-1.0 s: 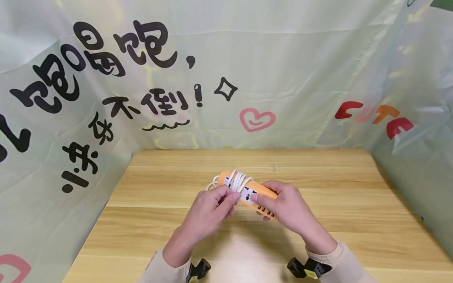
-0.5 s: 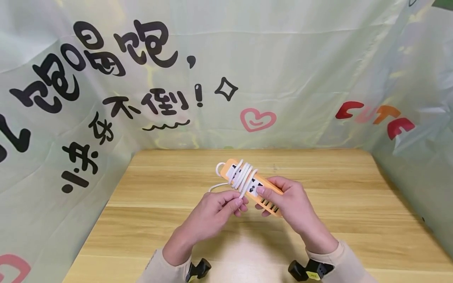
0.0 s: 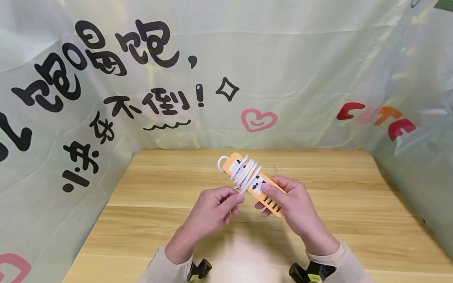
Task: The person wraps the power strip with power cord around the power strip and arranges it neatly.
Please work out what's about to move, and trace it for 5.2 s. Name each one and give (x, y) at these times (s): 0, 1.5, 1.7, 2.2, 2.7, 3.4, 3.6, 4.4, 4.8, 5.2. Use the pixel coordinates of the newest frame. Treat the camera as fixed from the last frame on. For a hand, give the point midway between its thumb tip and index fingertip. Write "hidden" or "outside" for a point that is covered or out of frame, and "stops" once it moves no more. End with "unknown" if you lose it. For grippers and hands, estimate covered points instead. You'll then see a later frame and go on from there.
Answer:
orange power strip with white cord: (255, 184) (253, 199) (250, 207) (249, 237) (245, 219) (245, 205) (245, 203) (252, 186) stops
left hand: (247, 202) (244, 208) (242, 214) (236, 215) (235, 202) (237, 194) (240, 196) (249, 201) stops
right hand: (263, 186) (264, 202) (259, 211) (257, 235) (253, 223) (252, 209) (253, 206) (262, 188) stops

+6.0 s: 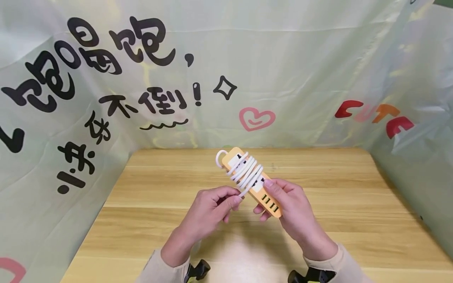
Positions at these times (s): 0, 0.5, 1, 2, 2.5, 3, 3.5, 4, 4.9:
orange power strip with white cord: (253, 181) (259, 177) (252, 194) (245, 231) (246, 202) (243, 190) (243, 186) (245, 186) (249, 198)
left hand: (246, 202) (245, 202) (241, 201) (244, 215) (242, 204) (241, 204) (242, 199) (240, 199) (245, 199)
right hand: (263, 185) (271, 181) (265, 199) (257, 232) (251, 203) (252, 192) (251, 190) (255, 190) (259, 198)

